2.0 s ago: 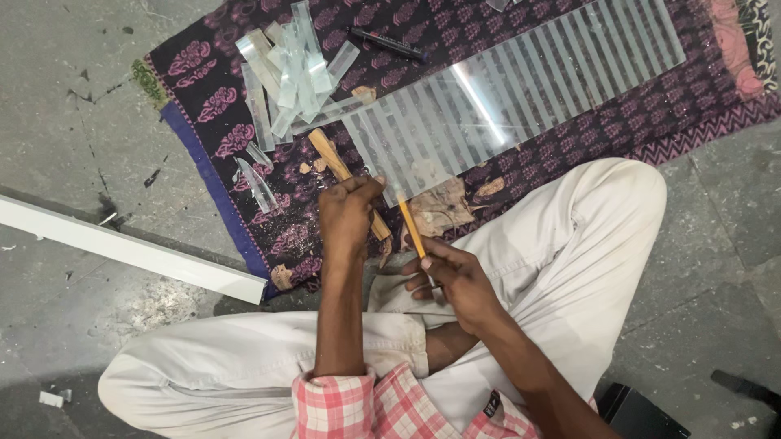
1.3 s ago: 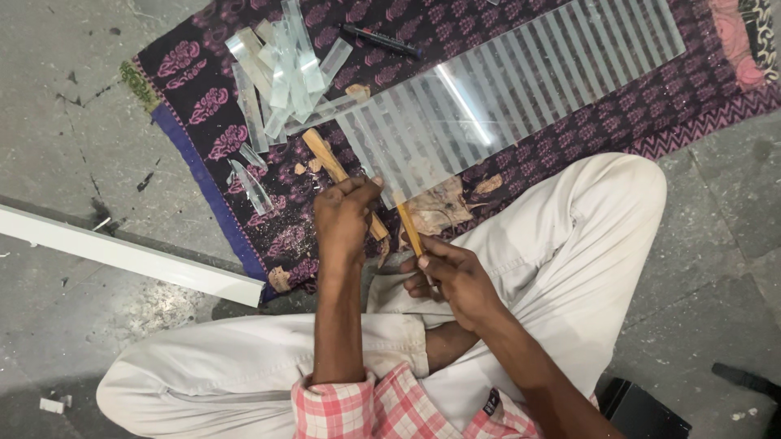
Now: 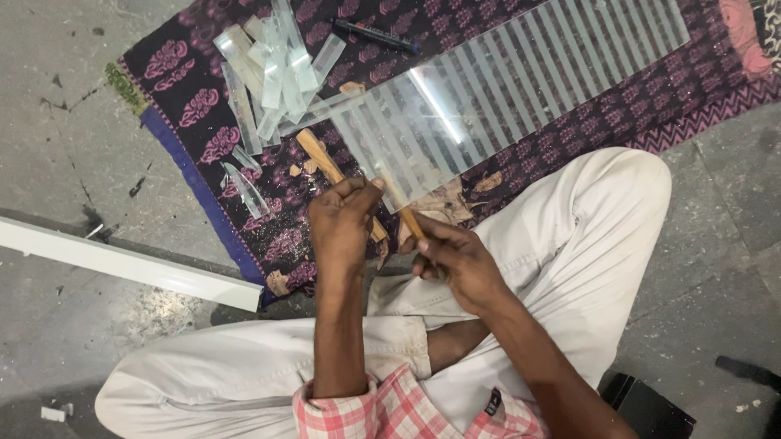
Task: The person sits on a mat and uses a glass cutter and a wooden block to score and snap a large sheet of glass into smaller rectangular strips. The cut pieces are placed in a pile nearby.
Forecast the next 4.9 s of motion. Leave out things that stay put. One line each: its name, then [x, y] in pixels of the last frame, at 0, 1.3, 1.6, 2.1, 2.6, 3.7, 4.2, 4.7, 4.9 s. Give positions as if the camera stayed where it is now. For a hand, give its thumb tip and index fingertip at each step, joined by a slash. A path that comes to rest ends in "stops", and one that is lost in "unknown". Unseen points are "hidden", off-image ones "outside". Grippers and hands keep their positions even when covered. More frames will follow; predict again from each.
yellow glass cutter: [410, 222] [408, 232] [425, 217] [458, 122] [415, 171] [425, 182] [431, 174] [429, 169] [427, 167]
wooden block: [342, 185] [342, 185] [338, 193] [364, 156] [360, 140] [382, 168] [384, 157] stops
large striped glass sheet: [510, 90] [528, 97] stops
left hand: [380, 179]/[381, 185] [302, 147]/[296, 165] [353, 177]/[338, 191] [371, 162]/[343, 159] [368, 181]/[335, 123] [409, 211]/[357, 139] [389, 192]/[338, 128] [397, 193]/[352, 129] [393, 193]/[351, 130]
right hand: [421, 242]/[409, 214] [427, 262]/[417, 243] [442, 251]/[434, 233] [468, 156]/[464, 137] [401, 208]/[427, 176] [421, 210]/[432, 190] [422, 210]/[437, 187] [423, 207]/[434, 181] [421, 204]/[431, 177]

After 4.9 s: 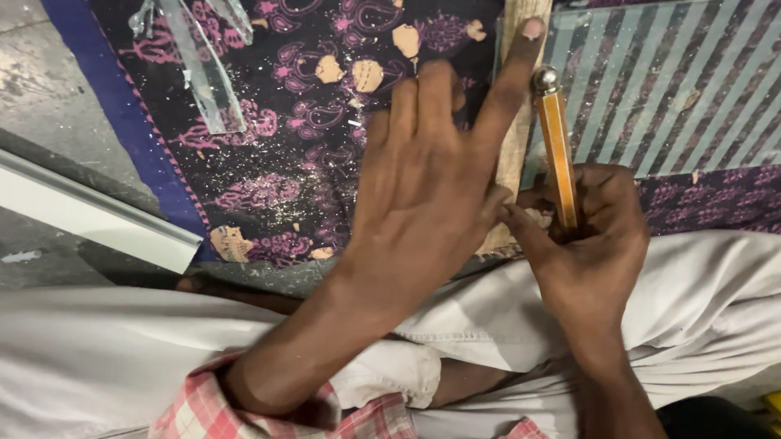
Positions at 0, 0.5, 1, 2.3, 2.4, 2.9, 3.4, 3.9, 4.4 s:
yellow glass cutter: [556, 154] [556, 150] [735, 224] [660, 156] [666, 155] [701, 86] [659, 180] [636, 219] [590, 292]
wooden block: [515, 122] [517, 122] [520, 122] [511, 121] [508, 123] [511, 103] [522, 117] [529, 127] [537, 129]
left hand: [498, 188]/[526, 43] [480, 160]/[509, 44] [511, 177]/[507, 63] [508, 143]/[516, 29] [505, 143]/[515, 32] [502, 153]/[515, 35] [490, 127]/[519, 31] [480, 135]/[526, 32] [511, 168]/[544, 21]
right hand: [512, 206]/[558, 178] [511, 204]/[557, 174] [618, 177]/[647, 153] [568, 69]/[577, 50] [564, 61]/[574, 46] [585, 54]/[590, 41] [562, 83]/[564, 81] [554, 128]/[573, 134] [540, 211]/[557, 202]

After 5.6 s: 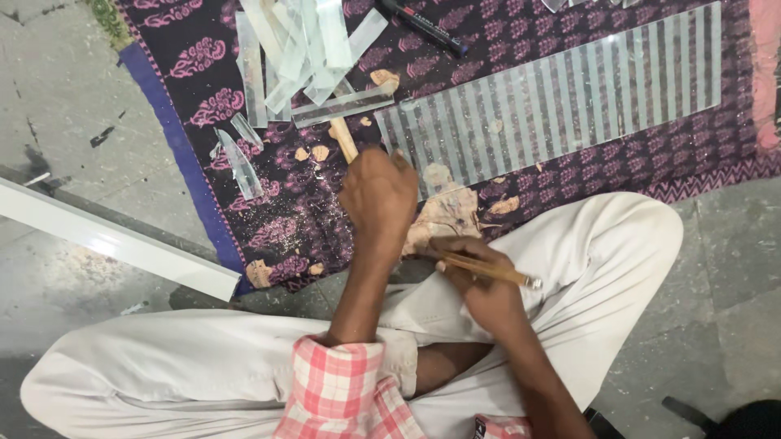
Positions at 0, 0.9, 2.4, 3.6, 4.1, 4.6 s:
yellow glass cutter: [482, 267] [436, 235] [436, 207] [417, 244] [770, 93] [775, 63]
wooden block: [364, 177] [369, 193] stops
left hand: [401, 155]/[391, 172] [416, 158]/[411, 160] [422, 164]/[419, 160] [306, 99]/[300, 100] [345, 199]/[342, 197] [336, 186]/[322, 174]
right hand: [441, 268]/[445, 252] [444, 281]/[425, 264] [440, 239]/[427, 220] [435, 281]/[419, 265] [775, 139]/outside outside

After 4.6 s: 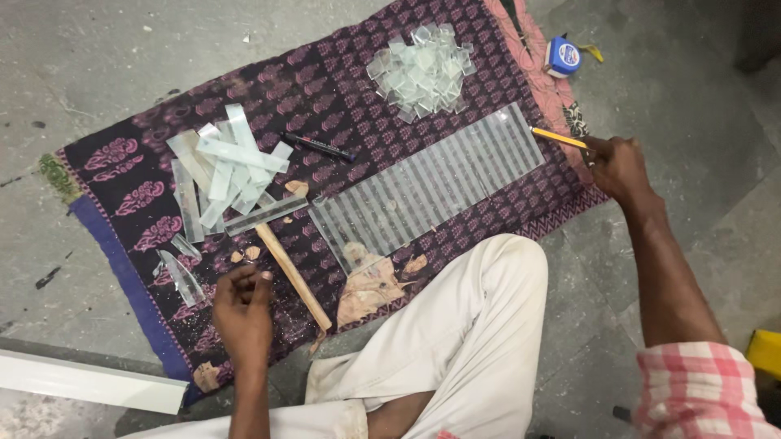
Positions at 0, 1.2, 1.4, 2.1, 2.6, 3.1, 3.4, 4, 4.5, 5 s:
yellow glass cutter: [564, 139] [428, 185] [379, 175] hidden hidden hidden hidden [400, 235] [398, 238] [387, 240]
wooden block: [293, 276] [289, 266] [276, 251] [320, 229] [327, 220] [328, 219] [329, 246] [280, 268] [294, 266] [296, 265]
left hand: [267, 277]/[254, 270] [287, 277]/[245, 246] [299, 280]/[262, 239] [351, 273]/[328, 241] [345, 275]/[331, 245] [319, 278]/[312, 250] [293, 274]/[286, 249] [296, 300]/[241, 246] [304, 289]/[246, 236] [309, 292]/[254, 234]
right hand: [595, 153]/[579, 140] [435, 224]/[429, 208] [399, 210]/[389, 192] [327, 283]/[328, 269] [344, 268]/[346, 249] [346, 243]/[348, 231] [338, 214]/[332, 207] [373, 249]/[377, 237] [378, 250]/[382, 245] [371, 252]/[375, 247]

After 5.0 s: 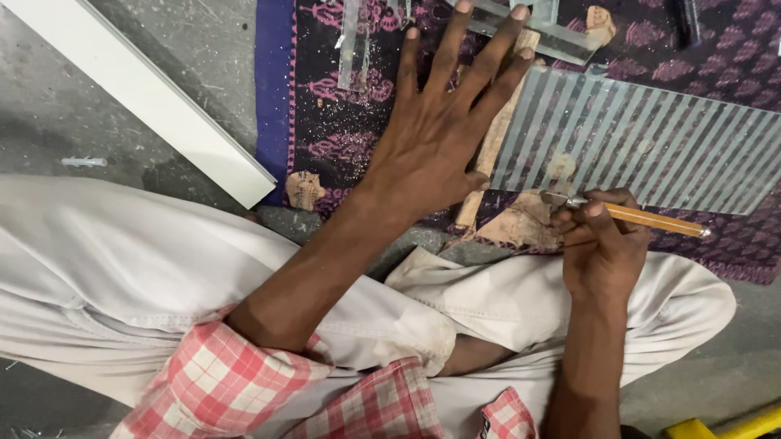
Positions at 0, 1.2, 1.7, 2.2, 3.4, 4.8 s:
yellow glass cutter: [635, 216] [635, 213] [646, 170] [602, 152] [642, 138] [530, 307]
wooden block: [497, 132] [502, 115] [541, 124] [567, 110] [541, 110] [733, 313]
left hand: [485, 181]/[524, 53] [474, 176]/[511, 76] [488, 187]/[519, 65] [490, 185]/[518, 73] [490, 149]/[509, 92] [483, 173]/[473, 118]
right hand: [593, 203]/[599, 200] [603, 203]/[600, 204] [593, 154]/[595, 138] [552, 105]/[568, 94] [553, 107]/[568, 94] [482, 286]/[470, 306]

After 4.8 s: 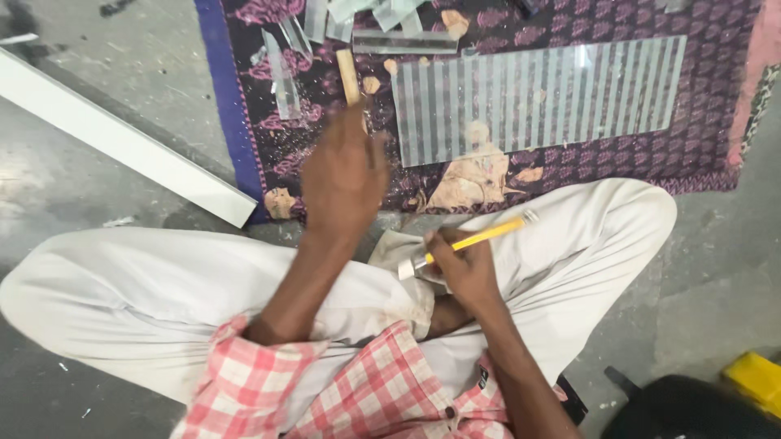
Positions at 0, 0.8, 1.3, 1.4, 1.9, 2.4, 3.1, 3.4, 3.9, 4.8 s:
yellow glass cutter: [473, 240] [430, 205] [431, 205] [430, 208] [435, 198] [428, 199] [417, 205] [417, 206] [417, 207] [403, 159]
wooden block: [356, 116] [382, 101] stops
large striped glass sheet: [537, 100] [548, 97] [543, 93] [543, 95] [540, 92] [542, 90] [546, 91] [546, 91] [546, 91] [555, 85]
cut glass strip: hidden hidden hidden hidden hidden hidden [384, 88] [380, 87] [420, 11] outside
left hand: [380, 143]/[357, 106] [419, 129]/[414, 135] [421, 126]/[418, 132] [421, 126]/[418, 132] [421, 123]/[418, 126] [421, 121]/[418, 128] [375, 92]/[373, 92] [374, 87]/[371, 91] outside [409, 60]/[405, 68]
right hand: [428, 235]/[428, 256] [438, 228]/[424, 212] [437, 226]/[426, 208] [438, 226]/[427, 206] [440, 221]/[429, 204] [436, 224]/[425, 206] [428, 228]/[416, 212] [428, 229]/[415, 212] [429, 228]/[415, 217] [406, 191]/[398, 173]

